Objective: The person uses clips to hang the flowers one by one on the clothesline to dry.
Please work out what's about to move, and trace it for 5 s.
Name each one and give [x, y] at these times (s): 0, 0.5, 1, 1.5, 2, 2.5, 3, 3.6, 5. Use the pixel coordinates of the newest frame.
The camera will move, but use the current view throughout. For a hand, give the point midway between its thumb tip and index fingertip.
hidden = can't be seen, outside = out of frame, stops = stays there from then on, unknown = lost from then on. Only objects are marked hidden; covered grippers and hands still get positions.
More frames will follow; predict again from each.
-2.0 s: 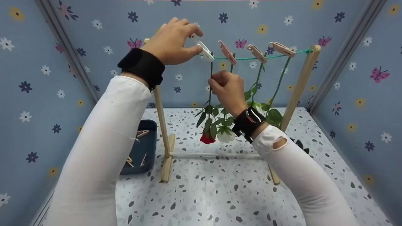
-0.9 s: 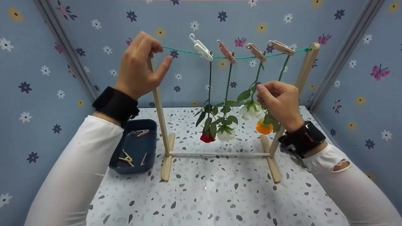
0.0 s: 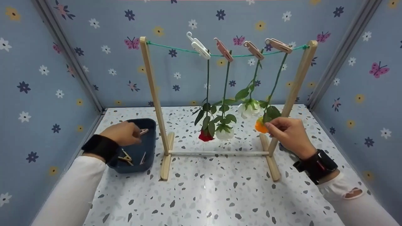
yellow clothes clip: [126, 158] [126, 158] hidden hidden hidden [201, 152] [221, 159] [221, 157] [216, 156]
left hand: [136, 139] [127, 152] [126, 156] [131, 147] [150, 138] [198, 153] [216, 160] [215, 157] [208, 156]
right hand: [261, 124] [260, 135] [257, 142] [256, 144] [246, 145] [230, 151] [216, 158] [222, 156] [293, 153]

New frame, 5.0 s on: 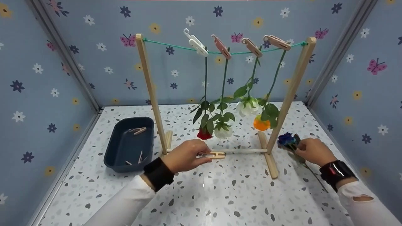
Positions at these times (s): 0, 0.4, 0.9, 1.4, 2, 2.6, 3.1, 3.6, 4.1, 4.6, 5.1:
yellow clothes clip: [214, 155] [214, 157] [213, 159] [213, 159] [213, 160] [212, 157] [208, 146] [192, 120] [180, 91] [169, 69] [164, 46]
blue rose: [297, 153] [297, 153] [297, 153] [297, 155] [295, 152] [285, 148] [287, 138] [274, 139] [232, 137] [200, 122] [185, 110]
left hand: [206, 155] [206, 157] [205, 158] [205, 158] [205, 159] [204, 157] [199, 146] [184, 121] [172, 93] [160, 70] [153, 46]
right hand: [292, 150] [299, 162] [310, 168] [309, 166] [300, 163] [286, 160] [287, 136] [268, 125] [230, 119] [201, 104] [184, 85]

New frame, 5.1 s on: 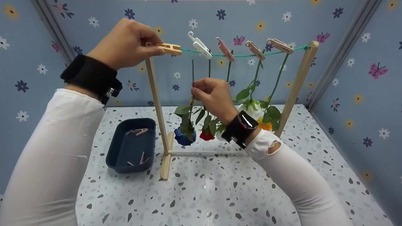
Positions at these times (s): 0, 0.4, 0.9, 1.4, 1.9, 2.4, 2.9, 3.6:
blue rose: [188, 111] [186, 102] [185, 98] [182, 98] [182, 97] [182, 97] [184, 96] [184, 93]
left hand: [158, 48] [161, 38] [163, 36] [164, 38] [165, 38] [166, 39] [166, 38] [167, 28]
right hand: [187, 87] [183, 77] [180, 73] [177, 73] [177, 72] [177, 72] stops

